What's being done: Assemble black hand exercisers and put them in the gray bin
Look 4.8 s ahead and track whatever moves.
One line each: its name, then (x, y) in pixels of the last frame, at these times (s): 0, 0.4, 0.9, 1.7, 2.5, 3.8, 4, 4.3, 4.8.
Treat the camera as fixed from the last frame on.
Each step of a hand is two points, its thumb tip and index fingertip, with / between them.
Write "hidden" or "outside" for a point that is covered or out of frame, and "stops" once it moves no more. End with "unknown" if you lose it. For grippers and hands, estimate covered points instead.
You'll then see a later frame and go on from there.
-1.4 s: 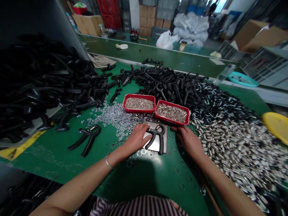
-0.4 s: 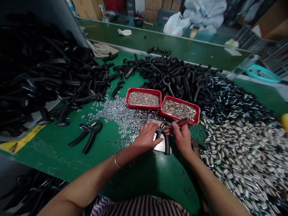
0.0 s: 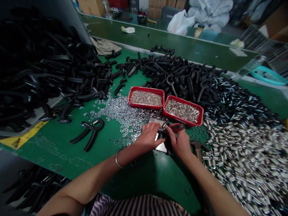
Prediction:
red-handled screwdriver: (176, 128) (186, 127) (205, 127) (207, 134) stops
left hand: (164, 139)/(162, 127) (164, 138)/(162, 126) (150, 107)/(152, 106) (140, 95)/(140, 96) (141, 95)/(141, 96) (163, 133)/(161, 133) (163, 132)/(161, 132) (163, 132)/(162, 132) (161, 129)/(161, 130)
right hand: (169, 127)/(171, 126) (176, 128)/(173, 129) (201, 129)/(199, 124) (155, 98)/(154, 98) (155, 97)/(155, 98) (175, 131)/(174, 132) (169, 133)/(167, 134) (166, 132)/(164, 132) (165, 133)/(164, 134)

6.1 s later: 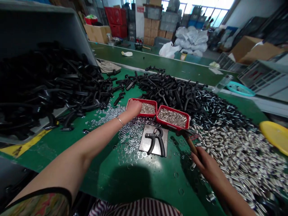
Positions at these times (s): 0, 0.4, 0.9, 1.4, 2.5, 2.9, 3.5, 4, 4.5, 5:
wooden-handled claw hammer: (196, 153) (170, 146) (177, 146) (180, 148) (179, 150) (179, 150) (180, 150) (180, 139) (183, 136) (178, 152)
left hand: (139, 106)/(139, 108) (146, 109)/(148, 110) (155, 125)/(156, 127) (158, 126)/(158, 127) (159, 127)/(159, 128) (158, 127)/(159, 128) (158, 129)/(157, 131) (157, 130)/(158, 129) (151, 128)/(150, 129) (152, 128)/(150, 129)
right hand: (190, 154)/(190, 153) (170, 147)/(171, 151) (173, 144)/(175, 152) (177, 145)/(176, 152) (177, 145)/(175, 151) (177, 145)/(174, 150) (177, 145)/(175, 151) (177, 138)/(176, 143) (179, 134)/(177, 140) (176, 146)/(172, 148)

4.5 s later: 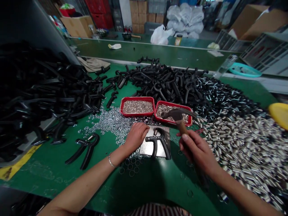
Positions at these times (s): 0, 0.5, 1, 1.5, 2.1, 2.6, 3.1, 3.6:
wooden-handled claw hammer: (187, 138) (183, 154) (184, 157) (183, 157) (181, 158) (184, 158) stops
left hand: (150, 129)/(150, 130) (151, 128)/(150, 129) (152, 129)/(154, 129) (157, 126)/(158, 127) (158, 128)/(158, 128) (157, 126)/(158, 128) (157, 127)/(158, 128) (157, 130)/(157, 130)
right hand: (183, 136)/(181, 142) (180, 147)/(175, 149) (181, 149)/(177, 151) (181, 151)/(177, 153) stops

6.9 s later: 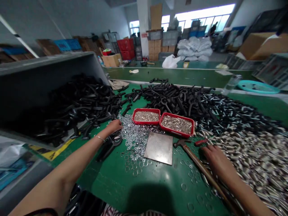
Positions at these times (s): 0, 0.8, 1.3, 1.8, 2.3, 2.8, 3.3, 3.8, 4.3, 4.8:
black plastic exerciser handle: hidden hidden hidden hidden hidden (114, 110) (155, 140) (156, 148) (146, 132) (154, 141)
silver coil spring: hidden hidden hidden (164, 143) (163, 140) (162, 137) (163, 139) (161, 138) (145, 123) (151, 129)
left hand: (122, 127)/(119, 128) (167, 136)/(167, 137) unknown
right hand: (207, 153)/(199, 150) (177, 130)/(178, 130) unknown

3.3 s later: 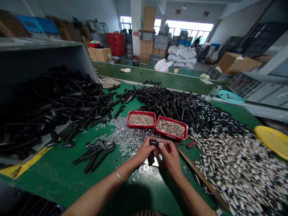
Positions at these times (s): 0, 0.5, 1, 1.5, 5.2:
black plastic exerciser handle: (153, 146) (156, 154) (144, 138) (153, 147) hidden
silver coil spring: (162, 145) (160, 144) (144, 128) (150, 135) hidden
left hand: (156, 148)/(156, 140) (164, 158)/(164, 150) (147, 130)/(145, 133) (155, 137)/(156, 138) unknown
right hand: (162, 144)/(162, 142) (159, 146)/(158, 145) (142, 174)/(144, 176) (158, 142)/(156, 143) (159, 152)/(163, 157)

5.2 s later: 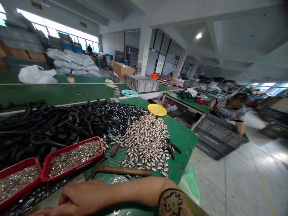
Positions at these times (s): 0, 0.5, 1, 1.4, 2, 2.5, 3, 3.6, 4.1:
wooden-handled claw hammer: (118, 171) (118, 171) (118, 171) (118, 171) (116, 174) (118, 168) (111, 169) (98, 177) (97, 179)
black plastic exerciser handle: hidden hidden outside outside outside outside (54, 212) (54, 211) outside
silver coil spring: hidden hidden outside outside (68, 191) (68, 191) (67, 192) (67, 193) (60, 195)

